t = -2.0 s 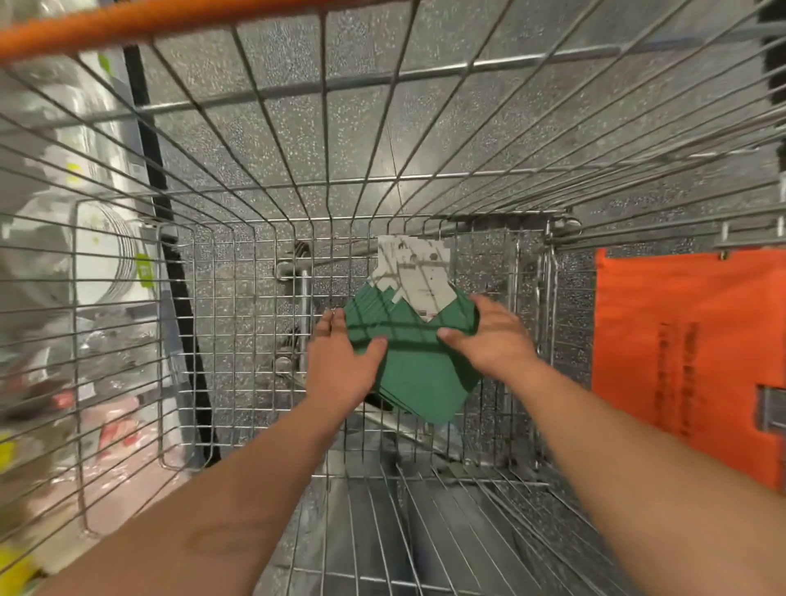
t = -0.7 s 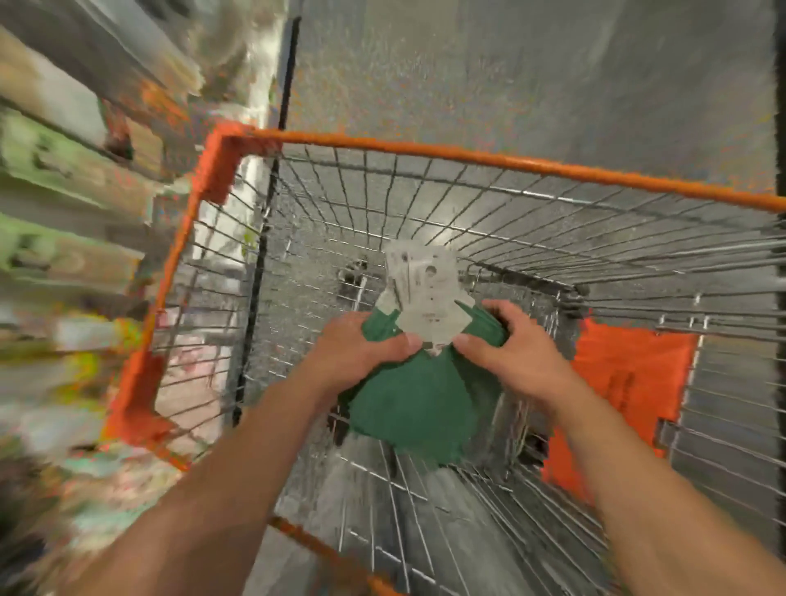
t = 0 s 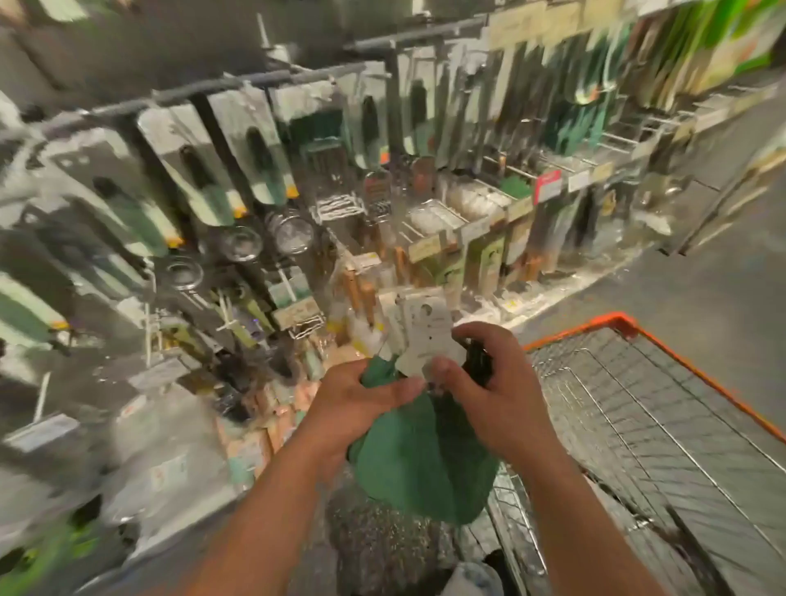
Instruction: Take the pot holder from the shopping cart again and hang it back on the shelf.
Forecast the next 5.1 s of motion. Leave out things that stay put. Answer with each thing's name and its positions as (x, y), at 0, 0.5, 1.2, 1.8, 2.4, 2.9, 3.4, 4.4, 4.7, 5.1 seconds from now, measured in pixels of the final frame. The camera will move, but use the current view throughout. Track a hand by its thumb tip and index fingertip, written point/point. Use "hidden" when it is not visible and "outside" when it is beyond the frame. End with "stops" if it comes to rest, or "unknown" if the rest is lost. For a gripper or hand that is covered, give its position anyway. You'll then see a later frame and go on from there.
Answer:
stack of green pot holders: (424, 436) (101, 548) outside outside outside outside outside outside outside outside
left hand: (423, 389)/(415, 386) (51, 500)/(78, 491) outside outside outside outside outside outside outside outside
right hand: (428, 359)/(448, 333) (37, 472)/(113, 430) outside outside outside outside outside outside outside outside

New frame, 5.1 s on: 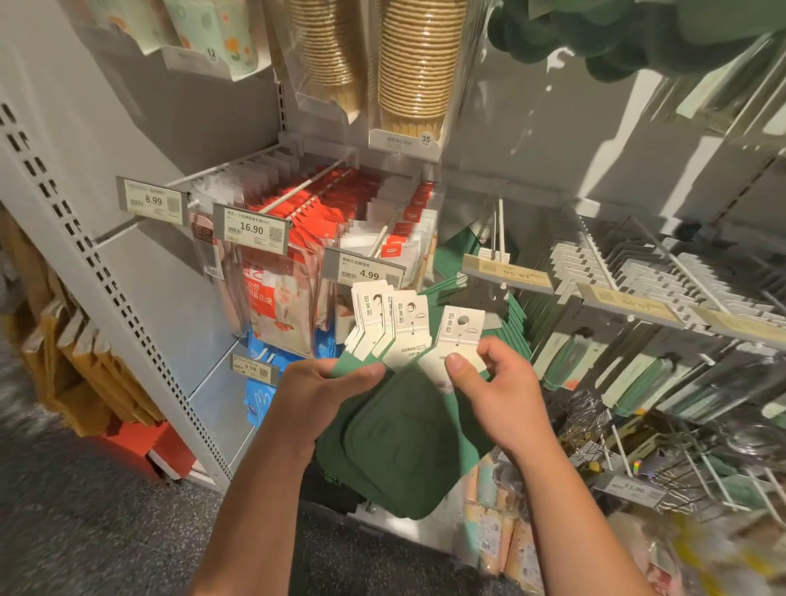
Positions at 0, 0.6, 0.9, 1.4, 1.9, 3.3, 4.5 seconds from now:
stack of green pot holders: (350, 412) (365, 405) (354, 402) (367, 409) (396, 426) (353, 396) (364, 393)
green pot holder: (415, 433) (474, 389) (469, 377) (471, 348) (499, 333) hidden hidden
green pot holder: hidden hidden hidden hidden hidden (446, 403) (483, 333)
left hand: (388, 365)/(361, 397) (375, 355)/(361, 368) (357, 354)/(346, 371) (370, 354)/(354, 372) (394, 363)/(373, 386) (348, 341)/(352, 353) (339, 342)/(347, 355)
right hand: (451, 358)/(457, 363) (496, 323)/(497, 319) (493, 308)/(504, 315) (478, 332)/(518, 321) (433, 349)/(435, 332) (496, 330)/(503, 329) (474, 346)/(486, 354)

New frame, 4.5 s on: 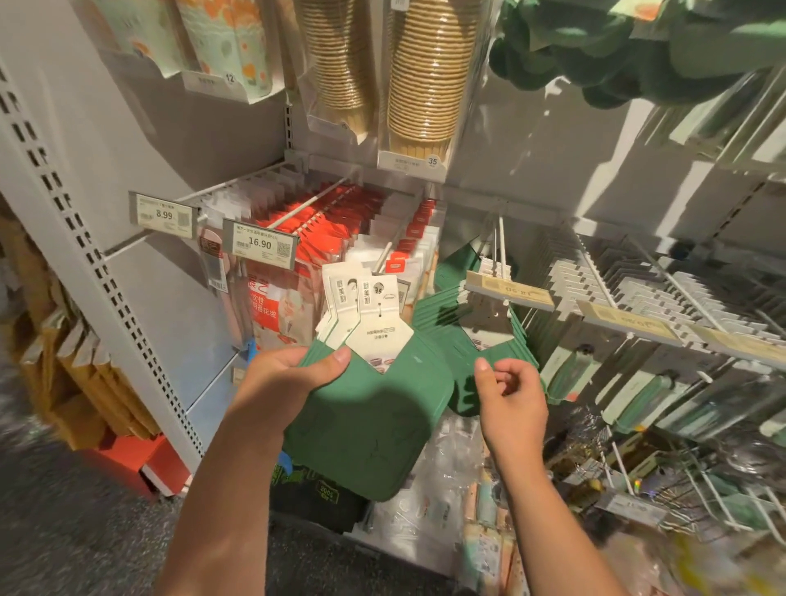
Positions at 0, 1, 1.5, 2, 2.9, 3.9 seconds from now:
stack of green pot holders: (371, 408) (369, 405) (366, 400) (358, 399) (392, 430) (413, 446)
green pot holder: hidden (414, 428) (455, 412) (461, 375) (498, 350) (498, 350)
left hand: (347, 357)/(355, 370) (385, 357)/(375, 385) (362, 346)/(349, 373) (364, 347)/(344, 378) (386, 370)/(360, 403) (408, 375)/(397, 409)
right hand: (479, 363)/(491, 371) (448, 359)/(457, 348) (496, 348)/(499, 340) (489, 326)/(496, 335) (462, 350)/(463, 343) (459, 368)/(459, 365)

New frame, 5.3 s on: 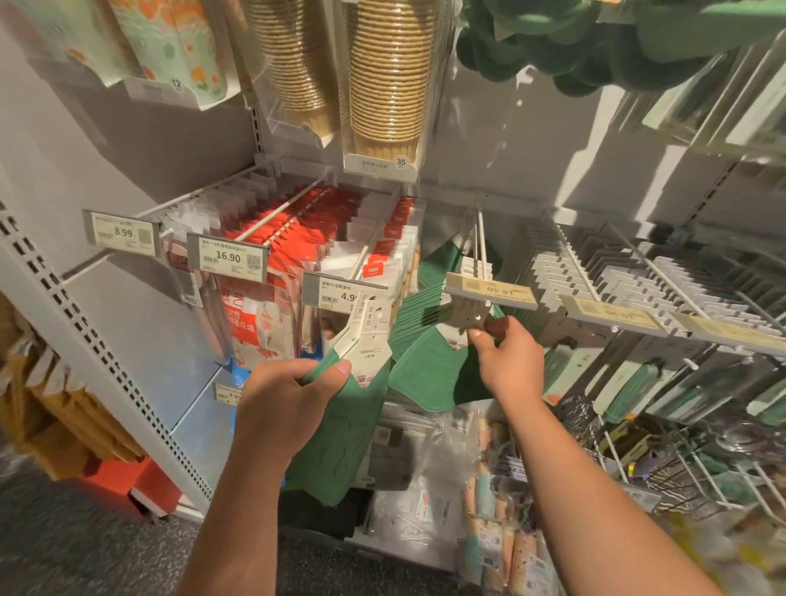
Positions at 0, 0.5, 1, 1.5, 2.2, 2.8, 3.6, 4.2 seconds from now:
stack of green pot holders: (341, 420) (347, 423) (371, 447) (360, 451) (349, 415) (348, 413) (406, 440) (437, 410)
green pot holder: (445, 366) (459, 360) (485, 357) (485, 357) hidden hidden hidden hidden
green pot holder: hidden hidden hidden (395, 455) (449, 413) (461, 368) (479, 345) hidden
left hand: (343, 361)/(340, 398) (321, 355)/(331, 375) (360, 367)/(343, 403) (377, 376)/(355, 410) (346, 359)/(337, 397) (329, 361)/(337, 382) (392, 383)/(395, 403) (393, 373)/(402, 381)
right hand: (475, 326)/(487, 336) (467, 338)/(488, 342) (414, 365)/(415, 334) (419, 374)/(433, 362) (488, 345)/(488, 344) (475, 335)/(488, 338) (435, 363)/(437, 371) (478, 342)/(478, 370)

